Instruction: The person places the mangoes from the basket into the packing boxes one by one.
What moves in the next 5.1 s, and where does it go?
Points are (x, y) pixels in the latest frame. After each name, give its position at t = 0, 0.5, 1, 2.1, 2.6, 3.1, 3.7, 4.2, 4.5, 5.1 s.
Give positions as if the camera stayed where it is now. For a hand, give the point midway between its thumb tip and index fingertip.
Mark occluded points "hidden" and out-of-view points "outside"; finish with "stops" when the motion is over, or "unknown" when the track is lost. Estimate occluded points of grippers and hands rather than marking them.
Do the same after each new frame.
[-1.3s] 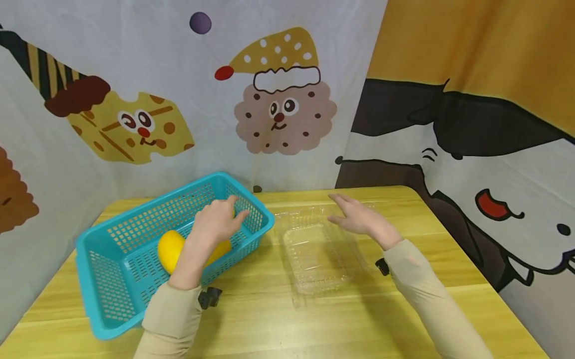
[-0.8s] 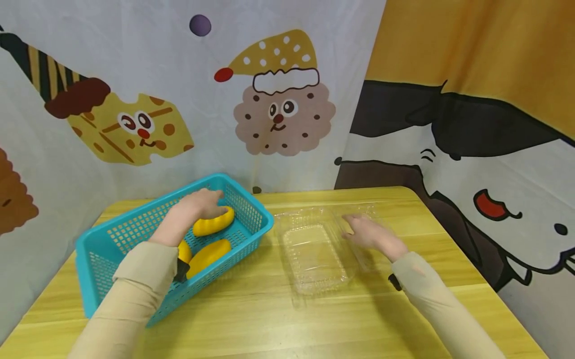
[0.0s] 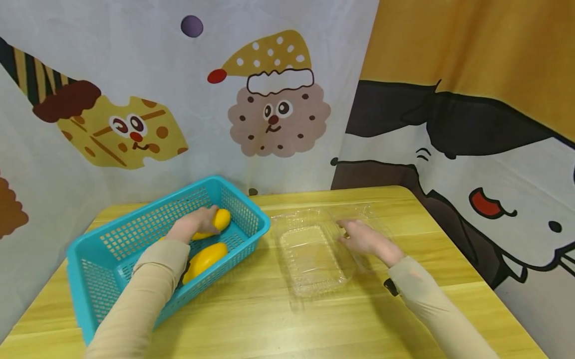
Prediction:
yellow mango: (211, 223) (212, 225) (212, 224) (246, 202) (288, 215) (308, 232) (314, 240) stops
left hand: (219, 218) (221, 217) (223, 216) (256, 195) (299, 205) (315, 218) (320, 226) (319, 225) (318, 218) (288, 200)

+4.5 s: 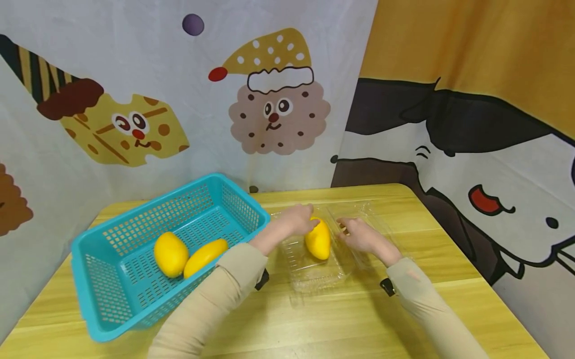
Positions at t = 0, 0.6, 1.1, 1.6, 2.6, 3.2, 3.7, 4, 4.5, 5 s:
yellow mango: (206, 258) (206, 258) (206, 258) (206, 258) (201, 259) (201, 250) (208, 231) (220, 225) (254, 220) (285, 223)
left hand: (317, 215) (287, 197) (243, 205) (223, 245) (220, 253) (220, 241) (227, 224) (238, 218) (272, 209) (299, 207)

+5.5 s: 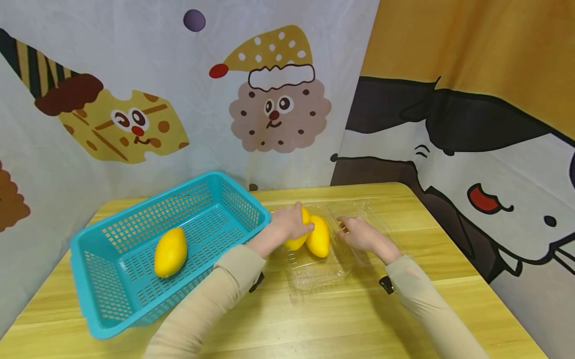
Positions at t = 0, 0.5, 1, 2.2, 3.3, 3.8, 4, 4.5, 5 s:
left hand: (307, 214) (304, 216) (304, 217) (263, 196) (193, 229) (185, 242) (188, 242) (192, 243) (197, 238)

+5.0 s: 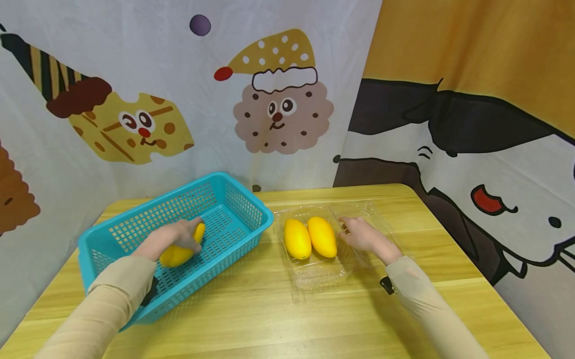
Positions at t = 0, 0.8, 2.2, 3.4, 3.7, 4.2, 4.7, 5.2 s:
yellow mango: (182, 246) (198, 227) (263, 221) (321, 259) (321, 261) stops
left hand: (200, 237) (217, 218) (280, 213) (337, 260) (340, 263) (330, 259) (301, 248) (284, 242)

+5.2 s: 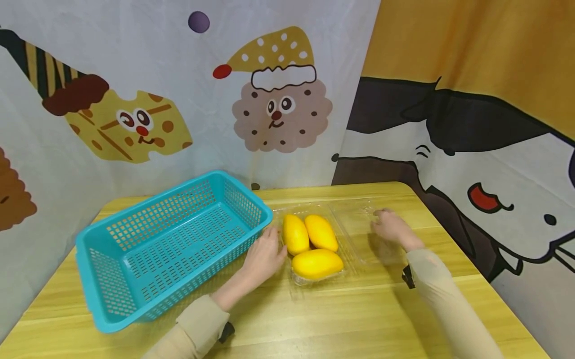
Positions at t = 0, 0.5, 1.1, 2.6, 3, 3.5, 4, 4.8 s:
left hand: (283, 240) (285, 243) (288, 239) (303, 248) (308, 264) (309, 274) (319, 284) (319, 284)
right hand: (374, 218) (388, 223) (402, 203) (352, 208) (350, 210) stops

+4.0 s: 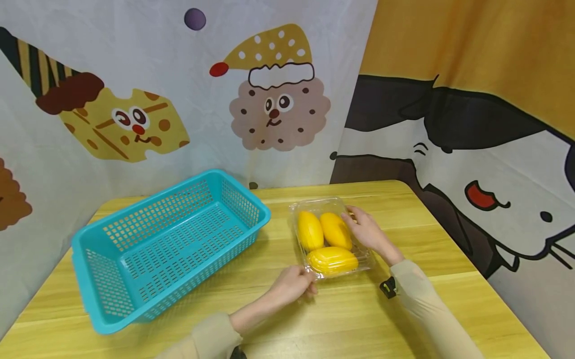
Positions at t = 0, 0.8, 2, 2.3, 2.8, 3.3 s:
left hand: (318, 283) (318, 282) (296, 223) (295, 209) (293, 210) unknown

